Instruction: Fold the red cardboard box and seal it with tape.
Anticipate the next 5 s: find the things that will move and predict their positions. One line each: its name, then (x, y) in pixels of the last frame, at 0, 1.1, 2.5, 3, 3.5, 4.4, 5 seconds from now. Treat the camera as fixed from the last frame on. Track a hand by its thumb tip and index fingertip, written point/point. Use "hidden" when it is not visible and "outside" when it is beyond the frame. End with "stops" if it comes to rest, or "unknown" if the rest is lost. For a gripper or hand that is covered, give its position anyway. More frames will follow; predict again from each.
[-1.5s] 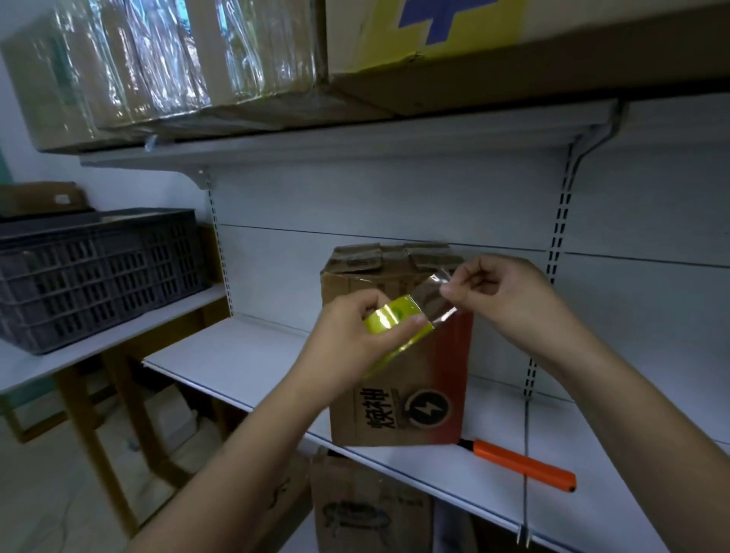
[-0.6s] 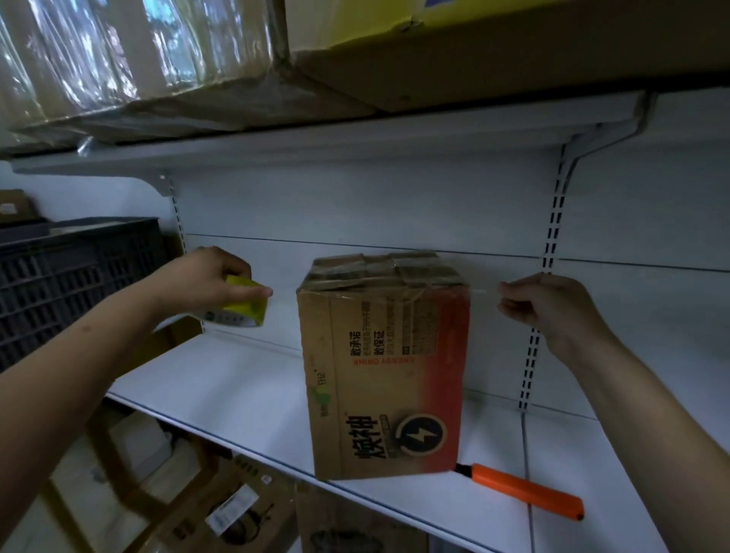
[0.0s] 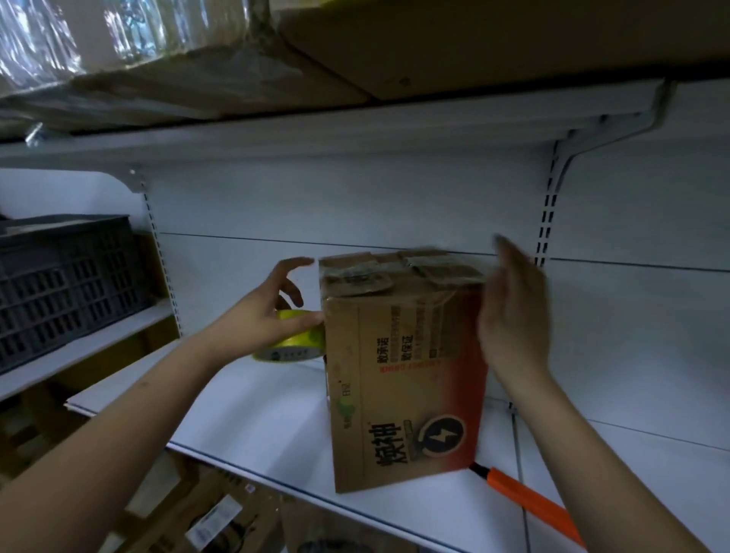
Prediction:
red and brown cardboard box: (401, 371) (415, 376) (350, 350) stops
yellow roll of clear tape: (291, 337) (298, 367) (368, 378) (361, 405) (362, 404) (448, 507) outside
orange utility knife: (530, 502) (530, 502) (530, 502) (532, 446) (417, 357) (572, 497) (572, 497)
left hand: (325, 314)/(319, 268) (337, 334)/(328, 280) (397, 346)/(370, 333) (390, 359)/(381, 359) (389, 362)/(384, 361) (464, 468)/(463, 469) (399, 545)/(399, 530)
right hand: (491, 269)/(485, 247) (320, 311)/(331, 286) (469, 387)/(474, 359) (531, 462)/(534, 447) (418, 363)/(414, 345) (503, 474)/(497, 449) (399, 517)/(411, 529)

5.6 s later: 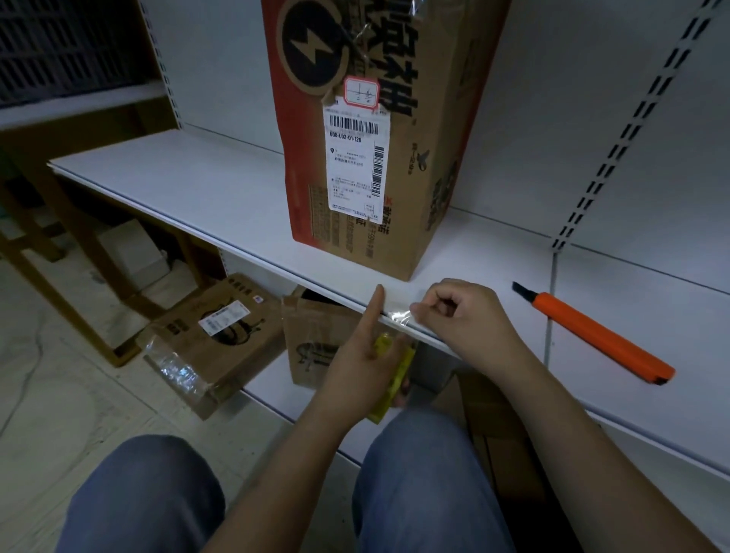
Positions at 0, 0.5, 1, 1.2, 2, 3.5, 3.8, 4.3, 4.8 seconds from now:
red and brown cardboard box: (371, 114) (371, 114) (371, 114) (371, 114) (380, 109) (316, 169) stops
yellow roll of clear tape: (390, 376) (395, 369) (395, 364) (393, 363) (393, 363) (393, 363) (390, 377) (366, 376) (344, 295)
left hand: (405, 329)/(380, 277) (411, 332)/(387, 285) (399, 298)/(384, 289) (401, 295)/(386, 292) outside (343, 329)/(335, 354) (422, 338)/(416, 331) (409, 309)/(402, 333) (388, 325)/(379, 214)
right hand: (411, 308)/(425, 322) (404, 306)/(419, 321) (413, 302)/(417, 263) (428, 296)/(428, 256) outside (422, 302)/(418, 273) (424, 304)/(416, 278) (433, 281)/(414, 295) (387, 265)/(388, 271)

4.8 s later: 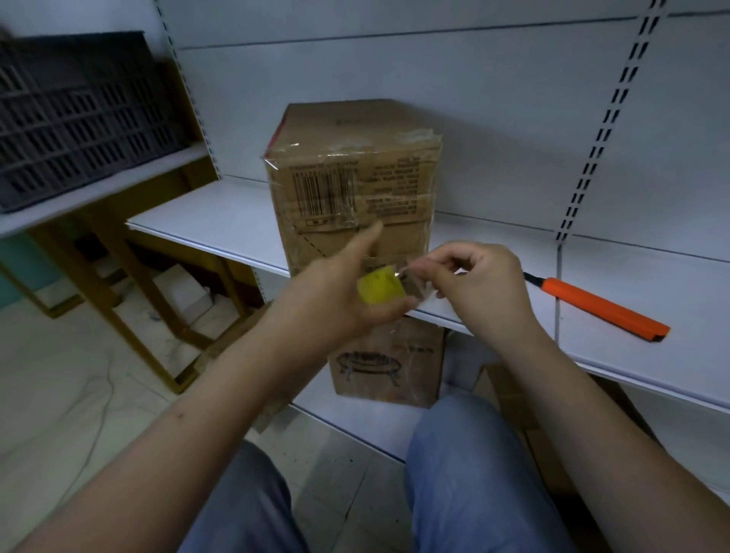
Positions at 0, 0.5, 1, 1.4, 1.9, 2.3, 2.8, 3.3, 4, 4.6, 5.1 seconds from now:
red and brown cardboard box: (354, 194) (354, 194) (354, 194) (363, 203) (354, 181) stops
yellow roll of clear tape: (383, 288) (216, 263) (236, 231) (274, 234) (398, 235) (398, 235) (395, 228) (379, 225) (379, 228) (358, 259) (337, 272)
orange utility knife: (600, 308) (600, 308) (600, 308) (600, 308) (600, 308) (589, 302) (475, 218) (431, 155) (459, 258) (457, 253) (465, 280)
left hand: (418, 303)/(402, 227) (260, 279)/(232, 263) (279, 250)/(254, 214) (298, 249)/(294, 191) (416, 238)/(408, 174) (413, 237)/(394, 239) (412, 240)/(387, 200) (384, 221)/(382, 217) (392, 227)/(389, 228) (380, 221)/(375, 234) (341, 225)/(344, 240)
right hand: (411, 264)/(413, 267) (450, 226)/(448, 228) (441, 218)/(434, 214) (439, 213)/(456, 197) (418, 253)/(419, 222) (578, 288)/(584, 288) (463, 219)/(456, 205) (416, 162)/(423, 128) (421, 238)/(440, 261) (442, 259)/(449, 246) (404, 202)/(445, 115)

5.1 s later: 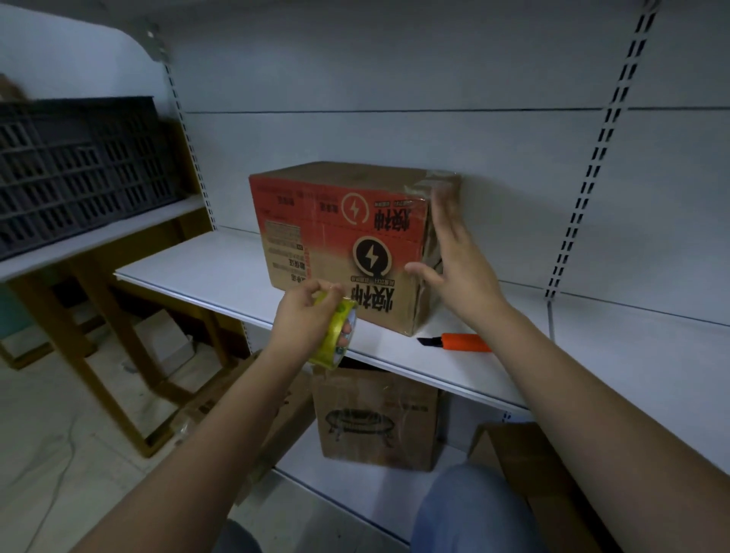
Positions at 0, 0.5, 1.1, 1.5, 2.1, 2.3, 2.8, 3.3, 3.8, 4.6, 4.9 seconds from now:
red and brown cardboard box: (351, 243) (320, 254) (319, 275) (321, 282) (319, 171) (323, 217) (322, 275) (315, 210) (341, 229) (697, 367) (719, 380)
yellow roll of clear tape: (334, 332) (176, 260) (139, 337) (130, 364) (123, 312) (154, 318) (112, 306) (168, 326) (147, 290) (642, 347) outside
left hand: (339, 285)/(341, 298) (142, 215)/(156, 233) (104, 297)/(132, 320) (94, 322)/(119, 346) (61, 265)/(86, 278) (114, 269)/(129, 283) (92, 250)/(107, 278) (146, 280)/(155, 295) (142, 201)/(136, 243) (713, 272)/(629, 300) outside
right hand: (402, 264)/(440, 186) (410, 260)/(428, 195) (401, 227)/(397, 230) (424, 192)/(405, 202) (459, 171)/(461, 127) (409, 182)/(426, 150) (391, 243)/(395, 242) (379, 188)/(398, 124) (406, 293)/(454, 185) unknown

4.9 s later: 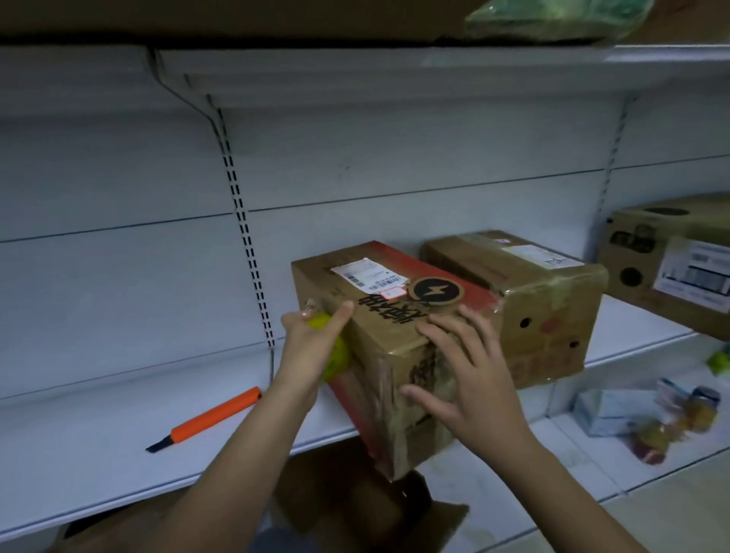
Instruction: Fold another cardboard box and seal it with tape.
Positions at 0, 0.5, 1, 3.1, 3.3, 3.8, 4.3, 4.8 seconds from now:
red and brown cardboard box: (394, 348) (422, 322) (457, 339) stops
yellow roll of clear tape: (328, 347) (318, 362) (228, 453) outside outside outside outside outside
plain brown cardboard box: (365, 507) (365, 507) (365, 507) outside (320, 543) (322, 529) (318, 537) (329, 532)
left hand: (351, 294)/(320, 311) (323, 326)/(317, 334) (234, 392)/(237, 420) outside outside outside/(244, 539) (235, 547)/outside (261, 541)/(248, 538)
right hand: (401, 381)/(419, 323) (392, 341)/(418, 292) (315, 457)/(312, 449) outside outside/(398, 540) (355, 484)/(355, 424) (326, 497)/(337, 490) (335, 534)/(344, 494)

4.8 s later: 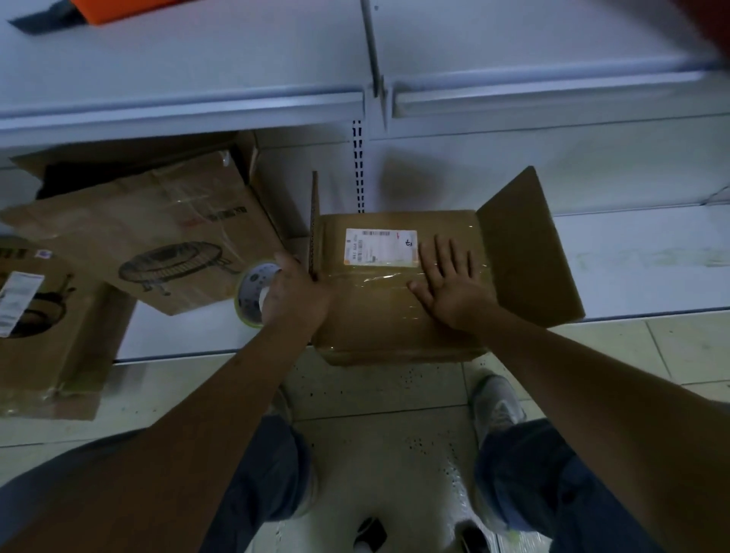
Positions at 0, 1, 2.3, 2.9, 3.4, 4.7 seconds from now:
yellow roll of clear tape: (259, 294) (252, 281) (243, 277) (313, 296) (311, 302) (362, 267)
plain brown cardboard box: (405, 279) (409, 277) (413, 317) (412, 341) (399, 329) (433, 284)
left hand: (316, 273)/(297, 266) (298, 281)/(278, 258) (289, 287)/(284, 262) (332, 325)/(351, 283) (347, 344)/(350, 301) (387, 312)/(390, 270)
right hand: (410, 282)/(425, 241) (447, 285)/(457, 217) (497, 256)/(490, 245) (495, 246)/(504, 268) (457, 381)/(445, 305) (459, 274)/(436, 231)

